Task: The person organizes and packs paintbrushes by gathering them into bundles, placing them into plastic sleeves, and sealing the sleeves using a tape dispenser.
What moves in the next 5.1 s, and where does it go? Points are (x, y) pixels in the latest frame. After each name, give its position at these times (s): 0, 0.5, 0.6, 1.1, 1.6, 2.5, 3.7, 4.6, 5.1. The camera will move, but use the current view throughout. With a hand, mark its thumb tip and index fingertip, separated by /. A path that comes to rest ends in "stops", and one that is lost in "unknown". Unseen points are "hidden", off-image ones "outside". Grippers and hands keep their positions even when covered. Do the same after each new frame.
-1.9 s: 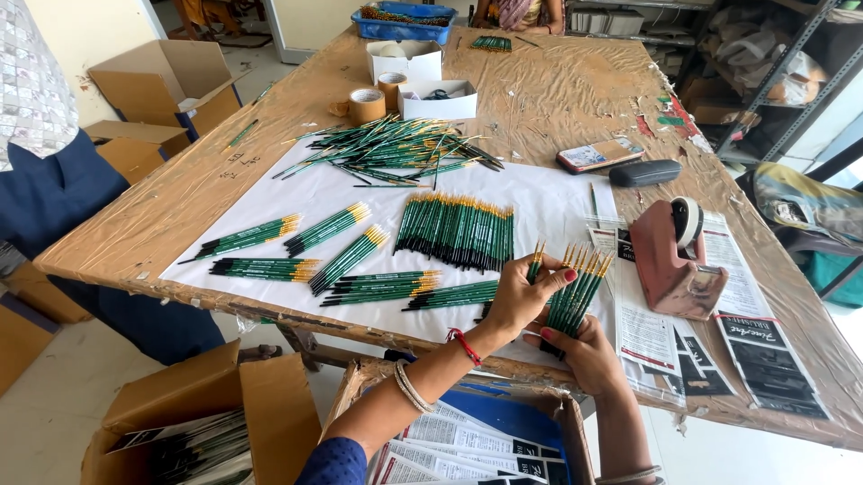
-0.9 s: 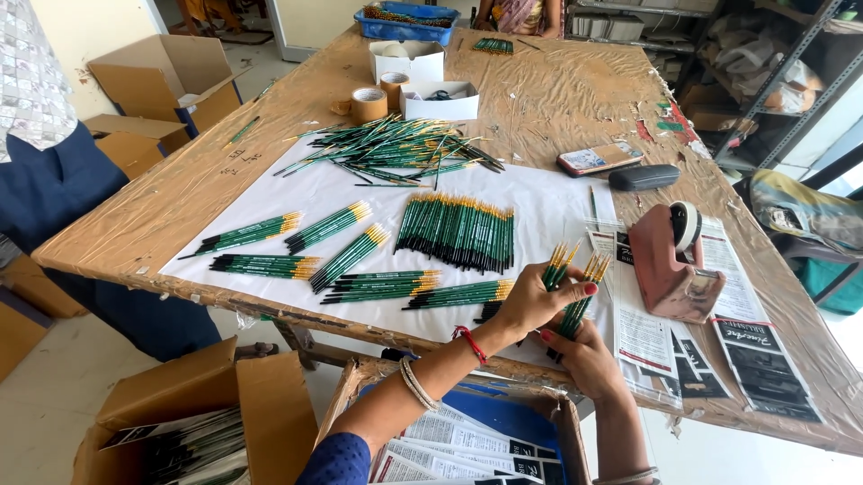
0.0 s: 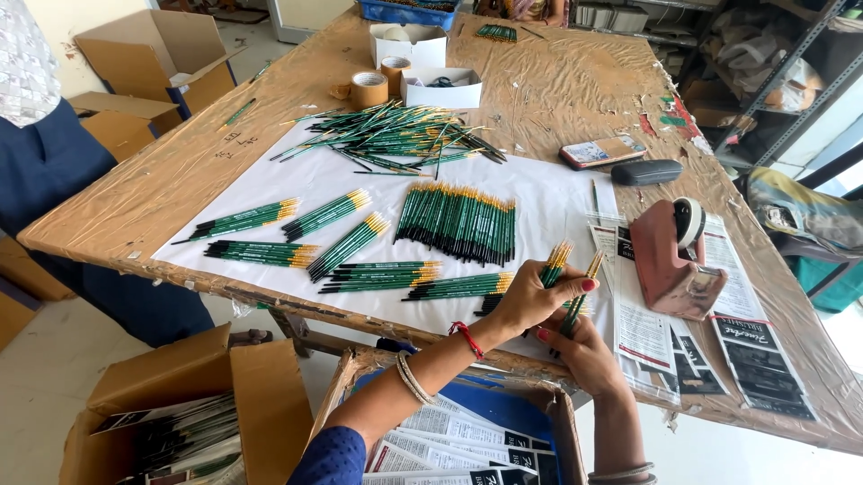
bundle of green paintbrushes: (556, 286) (504, 253) (465, 186) (365, 283) (370, 284) (373, 283) (375, 277) (451, 339) hidden
single green paintbrush: hidden (601, 277) (583, 276) (508, 201) (518, 233) stops
single green paintbrush: hidden hidden hidden hidden hidden (526, 283) (507, 280) hidden hidden
left hand: (592, 286)/(589, 288) (534, 265)/(524, 266) (488, 188)/(517, 160) (375, 257)/(391, 279) (383, 255)/(393, 278) (381, 250)/(391, 274) (396, 255)/(407, 266) (475, 317)/(480, 354) (433, 477)/(431, 465)
right hand: (543, 333)/(532, 318) (561, 306)/(549, 290) (565, 302)/(551, 292) (496, 222)/(508, 227) (511, 219)/(525, 232) (500, 320)/(495, 311) (487, 322)/(482, 310) (462, 447)/(462, 424) unknown

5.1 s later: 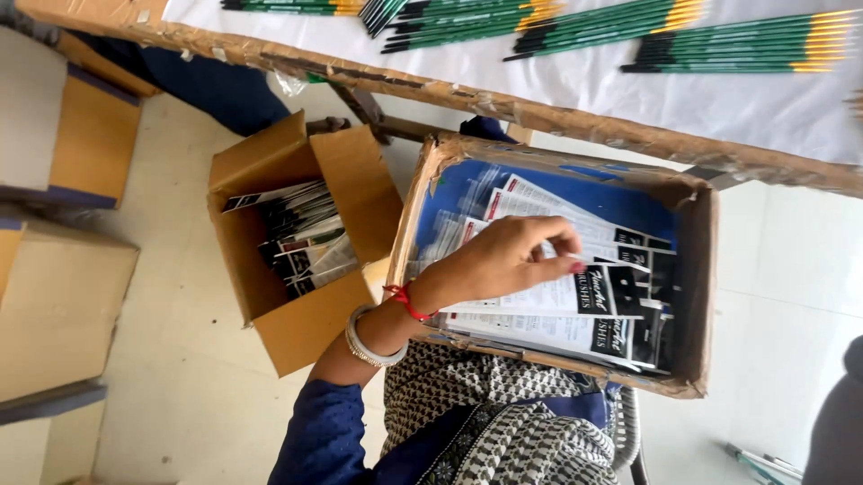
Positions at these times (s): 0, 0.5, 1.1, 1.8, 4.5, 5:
bundle of green paintbrushes: hidden hidden (746, 323) (729, 295) hidden hidden
left hand: (579, 271)/(572, 256) (522, 372)/(526, 358) (555, 324)/(590, 282) (639, 304)/(672, 274) unknown

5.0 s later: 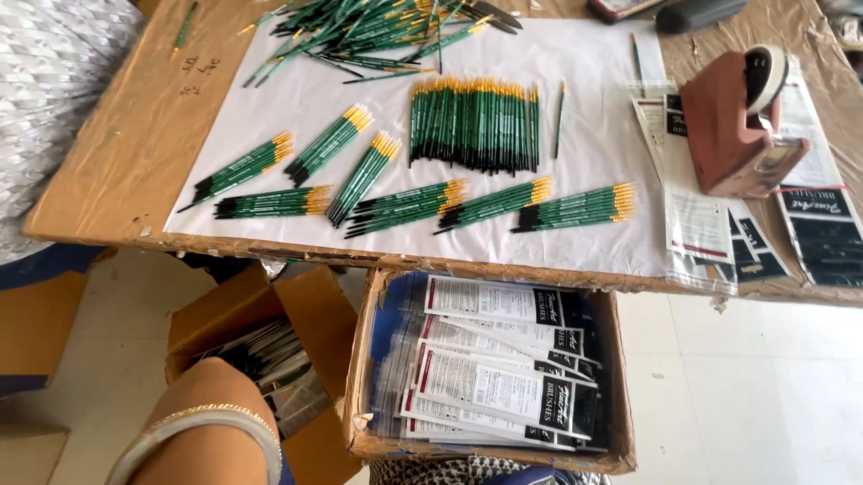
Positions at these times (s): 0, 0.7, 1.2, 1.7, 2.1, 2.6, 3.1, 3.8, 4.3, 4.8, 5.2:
bundle of green paintbrushes: hidden hidden outside outside outside (852, 242) (796, 254) outside (770, 370) (639, 362) (612, 338)
printed plastic brush sleeve: (812, 178) (812, 178) (812, 178) (845, 176) (855, 165) outside outside outside (679, 349) (550, 337) (540, 352)
right hand: (820, 461)/(799, 460) outside outside outside outside outside/(858, 230) (823, 262)/(824, 243) (840, 272)/(848, 268) (692, 340)/(682, 323) (587, 332)/(574, 323) (567, 305)/(561, 327)

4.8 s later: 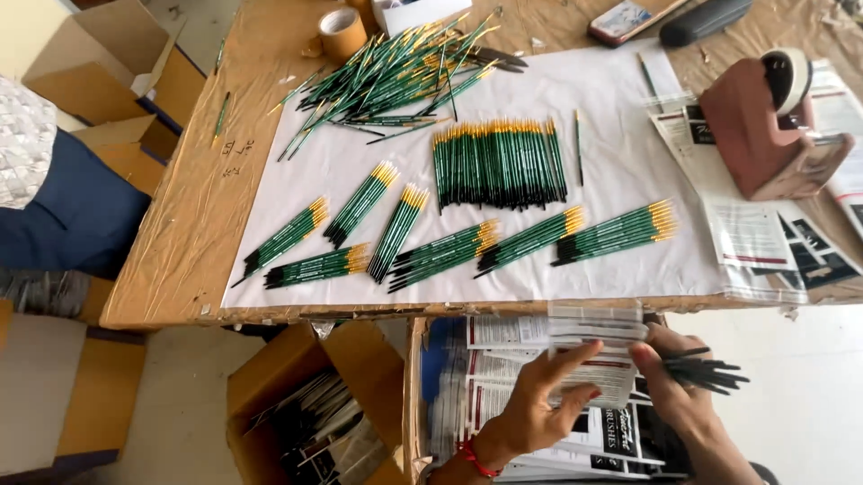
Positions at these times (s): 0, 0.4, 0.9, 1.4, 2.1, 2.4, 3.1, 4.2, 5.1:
bundle of green paintbrushes: (688, 370) (655, 350) (744, 377) (628, 343) hidden hidden hidden hidden hidden
bundle of green paintbrushes: (616, 233) (616, 233) (616, 233) (616, 233) (616, 233) (616, 233) (616, 233) (699, 263) hidden
printed plastic brush sleeve: (593, 357) (586, 373) (587, 355) (591, 361) (602, 345) (566, 366) (601, 410) (567, 352) (563, 320)
left hand: (594, 387)/(596, 341) (584, 380)/(583, 340) (583, 388)/(590, 364) (598, 375)/(587, 364) (592, 369)/(572, 361) (515, 359)/(530, 332) (600, 455)/(608, 437) (578, 393)/(581, 363) (579, 354)/(567, 343)
right hand: (629, 347)/(614, 340) (603, 323)/(602, 346) (679, 362)/(656, 384) (638, 307)/(619, 327) (606, 385)/(607, 350) (619, 394)/(613, 373) (646, 368)/(626, 360) (705, 234)/(695, 262) (626, 299)/(602, 286)

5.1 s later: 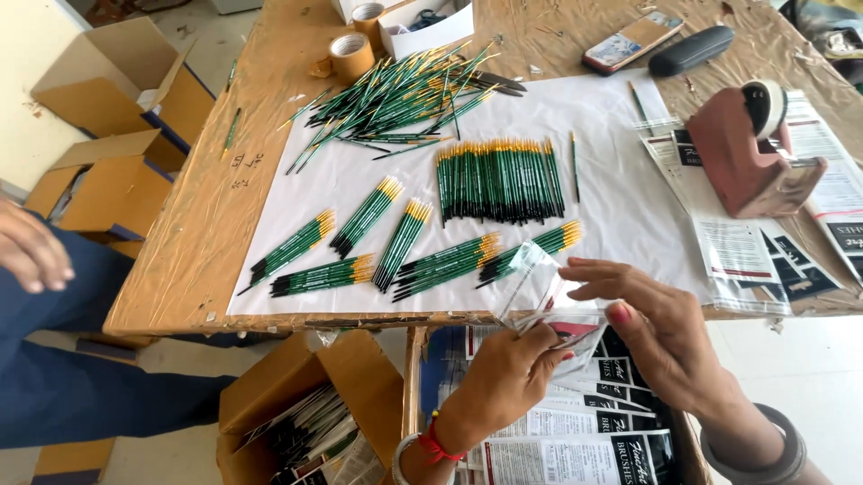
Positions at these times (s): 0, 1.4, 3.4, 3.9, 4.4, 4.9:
printed plastic brush sleeve: (556, 323) (557, 416) hidden (537, 405) (546, 372) (537, 371)
single green paintbrush: (574, 167) (574, 167) (574, 167) (597, 172) (575, 339) (568, 345)
left hand: (571, 355)/(561, 346) (570, 440)/(567, 417) unknown
right hand: (611, 299)/(590, 289) (574, 387)/(588, 405) (573, 164)/(595, 164) (599, 158)/(608, 174) (603, 339)/(590, 335) (624, 333)/(608, 328)

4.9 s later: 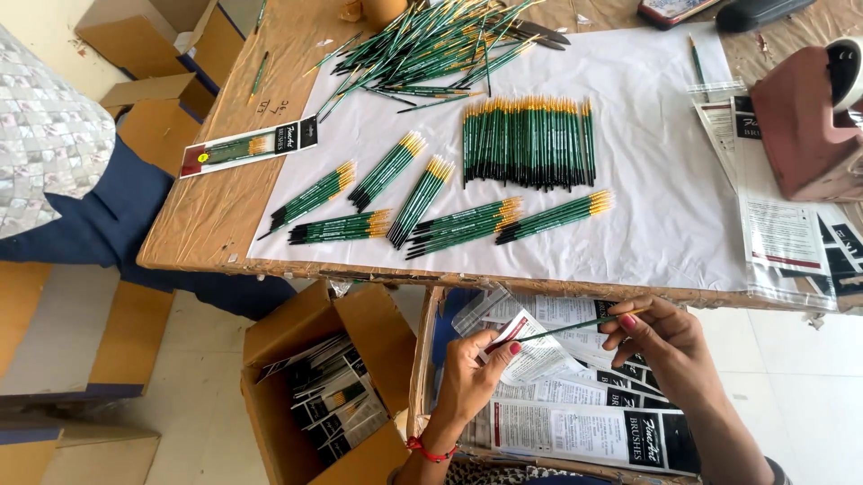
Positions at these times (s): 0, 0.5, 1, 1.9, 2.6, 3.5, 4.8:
printed plastic brush sleeve: (533, 350) (536, 357) (533, 383) (537, 382) (524, 355) (518, 357) (528, 366)
single green paintbrush: (566, 329) (605, 317) (539, 27) hidden hidden hidden hidden
single green paintbrush: hidden hidden hidden (619, 133) (566, 327) (568, 330) hidden
left hand: (516, 346)/(519, 348) (517, 345)/(519, 342) (524, 379)/(519, 379) (522, 371)/(519, 374) (511, 348)/(511, 354) (501, 347)/(499, 351) (500, 343)/(504, 356)
right hand: (632, 320)/(616, 313) (685, 318)/(666, 309) (552, 59)/(554, 35) (617, 135)/(619, 154) (600, 320)/(590, 316) (631, 316)/(619, 317) (602, 242)/(594, 245)

